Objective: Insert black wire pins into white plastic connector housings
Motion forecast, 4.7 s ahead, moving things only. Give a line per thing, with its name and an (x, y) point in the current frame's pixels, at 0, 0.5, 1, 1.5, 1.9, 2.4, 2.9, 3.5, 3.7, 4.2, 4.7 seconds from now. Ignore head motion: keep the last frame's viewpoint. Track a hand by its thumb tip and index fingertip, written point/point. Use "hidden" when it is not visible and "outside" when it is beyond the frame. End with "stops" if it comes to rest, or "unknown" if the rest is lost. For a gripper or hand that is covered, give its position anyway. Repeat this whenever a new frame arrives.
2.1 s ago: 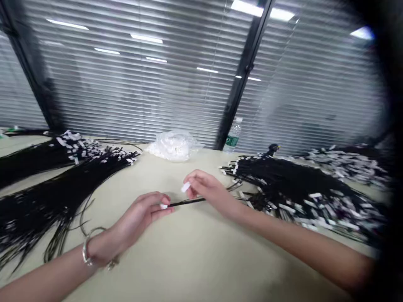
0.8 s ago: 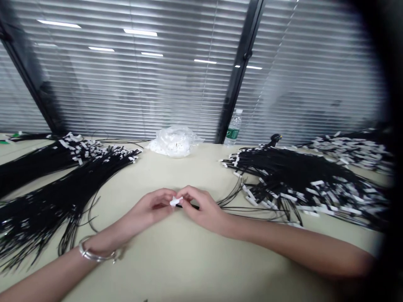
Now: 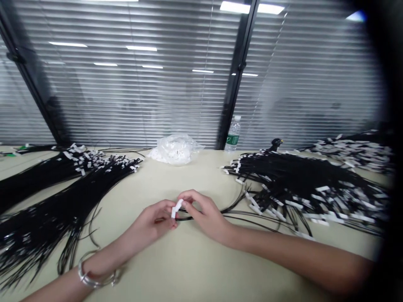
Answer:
white plastic connector housing: (179, 205) (175, 207) (177, 204) (178, 206) (176, 208) (177, 207) (173, 205) (171, 206) (170, 207) (173, 215) (172, 217)
black wire harness with white plug: (189, 218) (193, 214) (192, 215) (190, 221) (190, 223) (189, 221) (187, 220) (187, 217) (185, 215) (181, 216) (181, 219)
left hand: (178, 221)/(182, 213) (178, 220)/(181, 208) (178, 221)/(176, 213) (179, 223)/(178, 211) (180, 226)/(179, 216) (179, 220)/(179, 211) (176, 213)/(176, 208) (173, 211)/(171, 207) (173, 211)/(167, 208) (166, 219)/(173, 216) (170, 219)/(174, 216)
right hand: (185, 202)/(179, 202) (184, 208)/(179, 207) (180, 211)/(177, 202) (179, 212)/(178, 205) (179, 214)/(179, 210) (178, 214)/(177, 208) (182, 205)/(173, 201) (185, 205)/(185, 209) (187, 207)/(183, 213) (187, 215)/(187, 220) (187, 214)/(188, 218)

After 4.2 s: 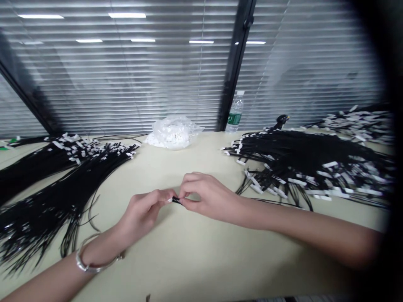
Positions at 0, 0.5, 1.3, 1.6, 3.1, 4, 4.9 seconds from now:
white plastic connector housing: (170, 200) (170, 201) (172, 197) (169, 194) (165, 189) (171, 197) (172, 197)
black wire harness with white plug: (178, 200) (179, 203) (192, 206) (211, 204) (215, 201) (196, 212) (198, 212)
left hand: (163, 204)/(170, 200) (167, 203)/(171, 200) (173, 201)/(168, 201) (171, 196)/(165, 197) (171, 196)/(163, 187) (175, 202)/(167, 194) (176, 203)/(168, 196)
right hand: (184, 199)/(185, 204) (184, 198)/(186, 202) (184, 195)/(189, 197) (192, 185)/(184, 185) (308, 68)/(311, 64) (181, 190)/(182, 194) (182, 194)/(183, 198)

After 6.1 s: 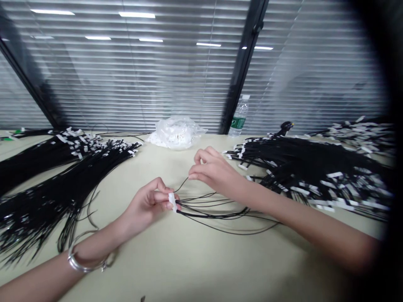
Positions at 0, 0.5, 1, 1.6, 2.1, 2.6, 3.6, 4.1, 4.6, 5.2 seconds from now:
white plastic connector housing: (171, 199) (176, 212) (173, 199) (172, 198) (171, 197) (172, 196) (172, 196) (173, 196) (174, 198) (173, 201)
black wire harness with white plug: (214, 213) (217, 228) (215, 216) (211, 216) (213, 216) (216, 212) (203, 216) (204, 216) (205, 219) (215, 217)
left hand: (174, 201)/(166, 198) (176, 215)/(167, 210) (175, 202)/(170, 197) (176, 202)/(168, 195) (176, 201)/(168, 194) (176, 200)/(169, 193) (176, 202)/(169, 193) (177, 203)/(171, 195) (177, 204)/(172, 196) (175, 204)/(168, 201)
right hand: (191, 176)/(195, 178) (199, 161)/(206, 165) (199, 200)/(200, 203) (191, 200)/(195, 207) (190, 206)/(181, 208) (226, 130)/(218, 134) (186, 193)/(186, 196) (186, 192)/(189, 193) (185, 195)/(190, 196) (197, 181)/(198, 177)

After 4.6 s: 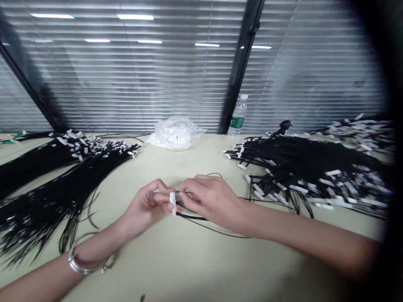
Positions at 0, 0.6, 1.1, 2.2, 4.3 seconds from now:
black wire harness with white plug: (203, 218) (213, 216) (217, 219) (201, 208) (216, 208)
left hand: (176, 204)/(171, 196) (174, 204)/(167, 201) (173, 208)/(164, 201) (171, 198)/(163, 188) (172, 198)/(163, 189)
right hand: (183, 195)/(188, 196) (196, 182)/(197, 177) (202, 149)/(200, 157) (188, 191)/(193, 197) (294, 120)/(271, 127)

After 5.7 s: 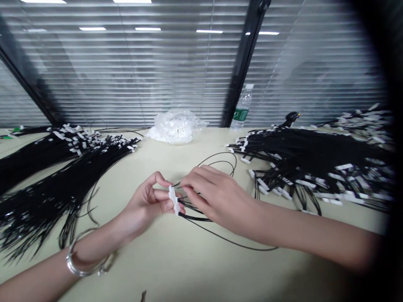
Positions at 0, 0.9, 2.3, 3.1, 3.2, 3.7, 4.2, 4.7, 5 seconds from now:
right hand: (189, 192)/(188, 195) (189, 197)/(194, 198) (190, 192)/(190, 193) (191, 205)/(189, 197) (191, 206)/(188, 197) (191, 196)/(192, 190) (189, 191)/(195, 193) stops

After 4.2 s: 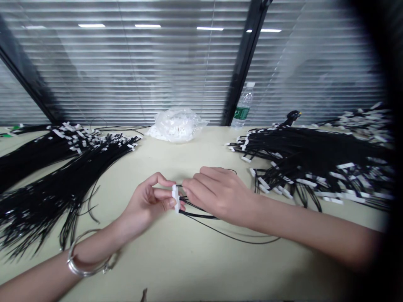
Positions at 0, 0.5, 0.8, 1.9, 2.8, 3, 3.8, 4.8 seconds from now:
white plastic connector housing: (175, 192) (174, 191) (175, 191) (172, 190) (170, 188) (167, 186) (171, 190) (173, 189)
black wire harness with white plug: (208, 216) (207, 214) (207, 214) (217, 210) (220, 206) (219, 203) (215, 206) (207, 205)
left hand: (177, 199)/(172, 190) (177, 198)/(169, 189) (177, 199)/(169, 190) (175, 198)/(168, 187) (174, 197)/(165, 185) (171, 193)/(161, 183) (174, 197)/(162, 188) (176, 195)/(168, 187)
right hand: (189, 190)/(196, 191) (189, 191)/(198, 193) (189, 191)/(197, 192) (209, 171)/(208, 169) (249, 129)/(237, 110) (251, 136)/(246, 133) (194, 202)/(200, 208) (191, 195)/(197, 196)

